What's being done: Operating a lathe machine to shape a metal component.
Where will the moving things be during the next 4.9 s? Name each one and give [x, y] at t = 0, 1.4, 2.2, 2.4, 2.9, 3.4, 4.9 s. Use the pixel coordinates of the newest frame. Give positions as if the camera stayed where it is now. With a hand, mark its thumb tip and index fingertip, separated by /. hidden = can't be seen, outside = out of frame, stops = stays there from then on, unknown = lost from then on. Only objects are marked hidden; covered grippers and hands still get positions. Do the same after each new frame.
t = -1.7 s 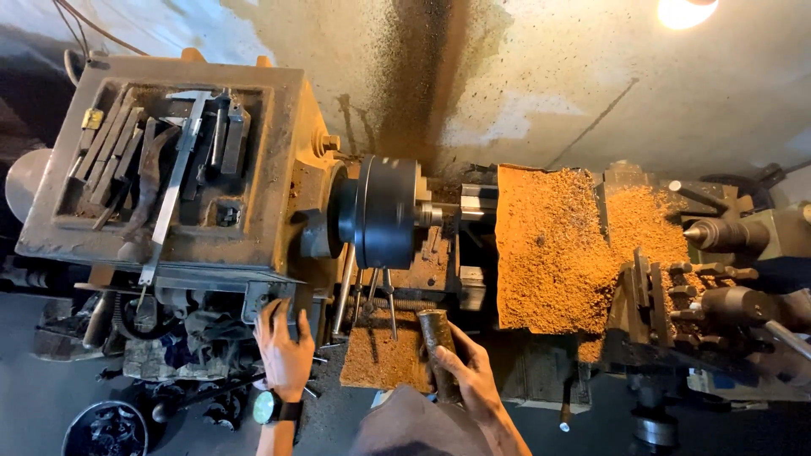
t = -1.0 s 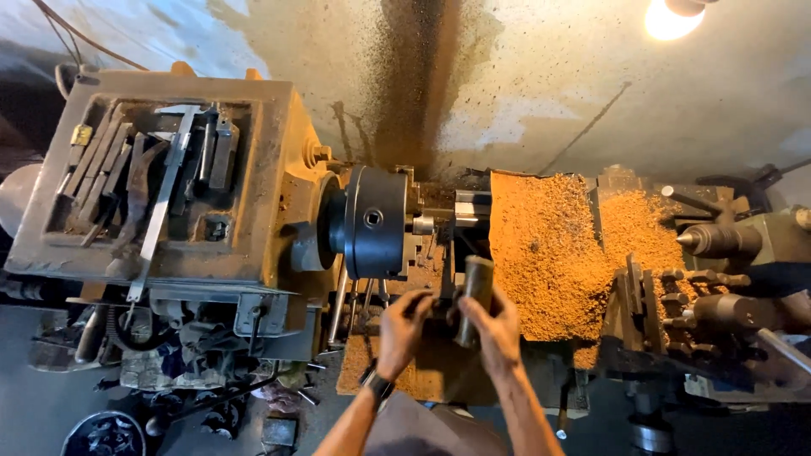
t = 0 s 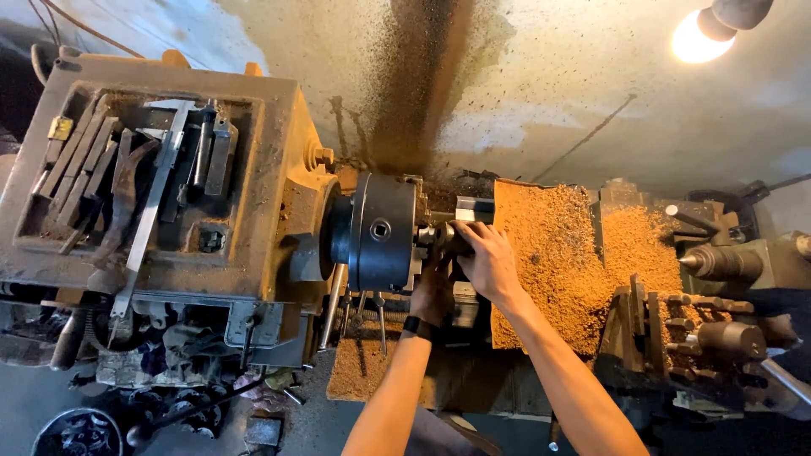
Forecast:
hollow metal cylinder: [455, 237] [439, 386] [438, 385] [437, 384] [443, 378] [447, 380] [453, 241]
left hand: [438, 258]/[443, 241] [269, 331]/[260, 348] [248, 353]/[242, 326] [248, 353]/[242, 325] [280, 343]/[258, 326] [377, 344]/[371, 327] [404, 278]/[390, 234]
right hand: [461, 260]/[456, 220] [428, 397]/[429, 363] [427, 399]/[428, 365] [426, 398]/[427, 364] [430, 393]/[433, 358] [435, 390]/[437, 358] [452, 261]/[451, 224]

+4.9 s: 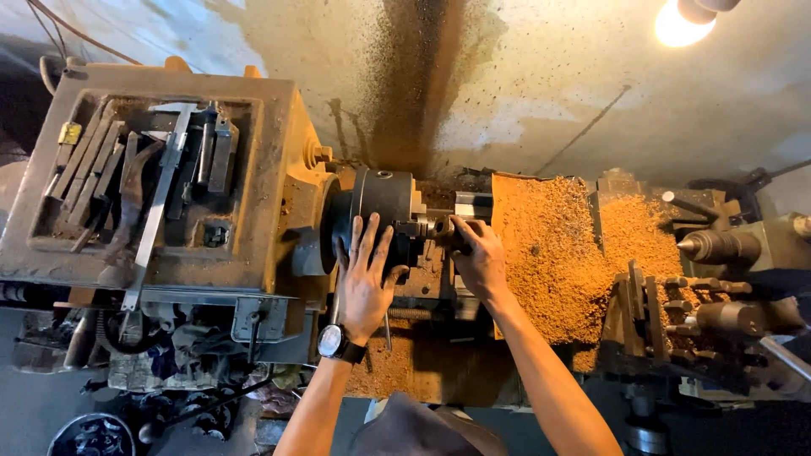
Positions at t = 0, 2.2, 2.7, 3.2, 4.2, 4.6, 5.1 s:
hollow metal cylinder: [454, 232] [393, 293] stops
T-handle chuck key: [387, 324] [335, 115] [381, 92] [370, 219] [399, 241] [493, 321] [517, 311]
left hand: [407, 268]/[392, 225] [341, 127]/[326, 132] [399, 95]/[383, 90] [400, 197]/[384, 170] [414, 235]/[399, 213] [381, 320]/[383, 309] [266, 326]/[253, 335]

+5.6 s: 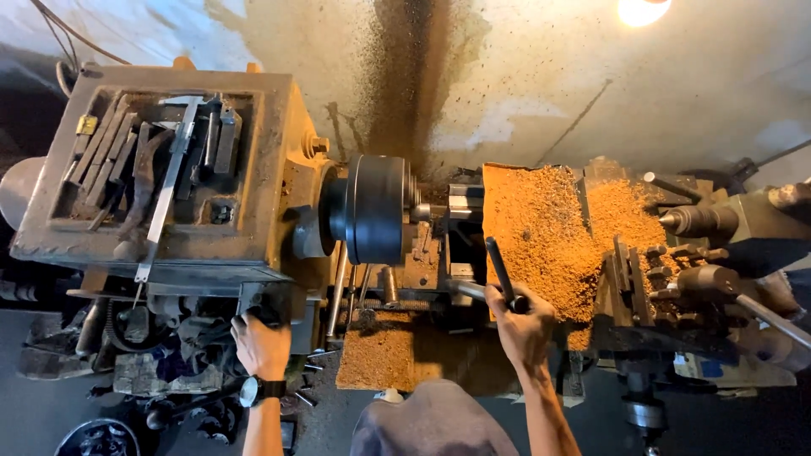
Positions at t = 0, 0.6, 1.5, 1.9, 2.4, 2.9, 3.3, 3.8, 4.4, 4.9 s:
T-handle chuck key: [507, 294] [501, 294] [501, 300] [503, 301] [460, 190] [444, 163] [446, 163] [476, 169] [484, 173] [487, 176]
left hand: [282, 315]/[253, 318] [337, 277]/[325, 256] [386, 161]/[363, 149] [385, 163]/[362, 151] [398, 220]/[391, 197] [317, 298]/[308, 287] [267, 325]/[243, 324] [279, 321]/[260, 329] [267, 328]/[246, 315] [267, 312]/[255, 298]
right hand: [492, 289]/[493, 288] [486, 287]/[487, 284] [485, 294]/[486, 291] [487, 294]/[489, 295] [450, 190]/[461, 197] [434, 165]/[445, 167] [439, 166]/[448, 169] [463, 164]/[474, 176] [472, 165]/[480, 181] [475, 166]/[484, 182]

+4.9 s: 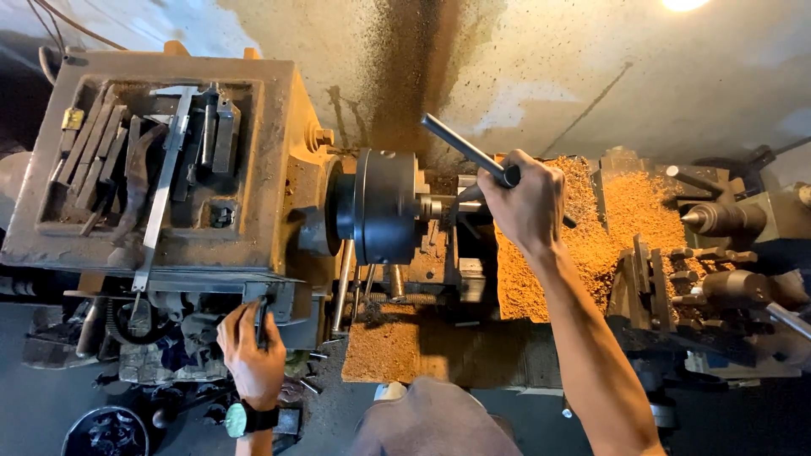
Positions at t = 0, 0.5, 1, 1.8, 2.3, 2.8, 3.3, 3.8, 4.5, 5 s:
T-handle chuck key: [503, 175] [515, 186] [478, 241] [486, 227] [505, 243] [512, 248] [513, 249] [514, 250] [472, 217] [506, 257]
left hand: [269, 315]/[256, 302] [377, 269]/[373, 250] [394, 239]/[386, 203] [353, 286]/[341, 267] [272, 313]/[264, 326] [266, 331]/[255, 312] [269, 320]/[248, 307] [286, 314]/[268, 299] [285, 318]/[269, 302] [271, 319]/[252, 315]
right hand: [490, 165]/[499, 182] [500, 181]/[507, 199] [469, 242]/[471, 245] [474, 224]/[478, 234] [492, 239]/[494, 252] [499, 241]/[499, 250] [500, 243]/[500, 251] [501, 242]/[500, 251] [460, 211]/[468, 213] [482, 257]/[484, 240]

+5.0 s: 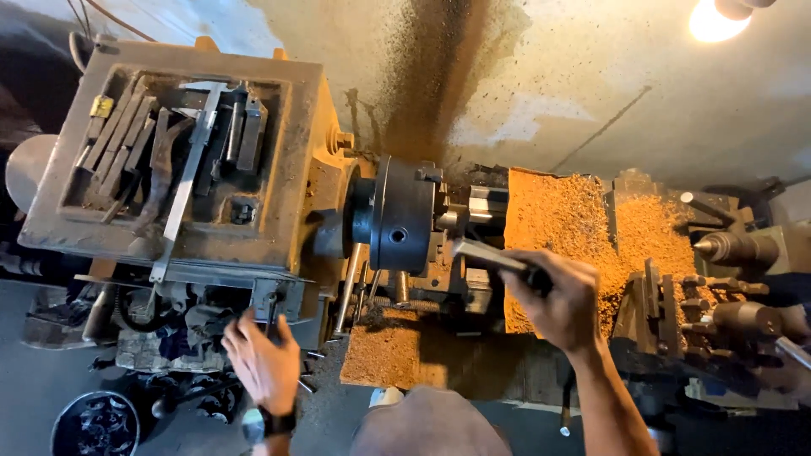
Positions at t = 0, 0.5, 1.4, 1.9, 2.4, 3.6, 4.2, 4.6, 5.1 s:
T-handle chuck key: [526, 272] [553, 292] [551, 297] [555, 301] [555, 306] [440, 269] [403, 205] [399, 140] [414, 144]
left hand: [280, 317]/[261, 311] [281, 314]/[273, 325] [269, 338]/[255, 311] [410, 201]/[392, 157] [411, 146]/[381, 147] [328, 270]/[330, 249] [354, 243]/[360, 205] [353, 169]/[350, 164] [419, 160]/[396, 157]
right hand: [502, 271]/[504, 253] [539, 279]/[539, 277] [536, 287]/[537, 284] [541, 294]/[540, 289] [542, 295]/[542, 293] [424, 279]/[419, 272] [423, 210]/[452, 168] [430, 140]/[455, 120] [477, 165]/[498, 123]

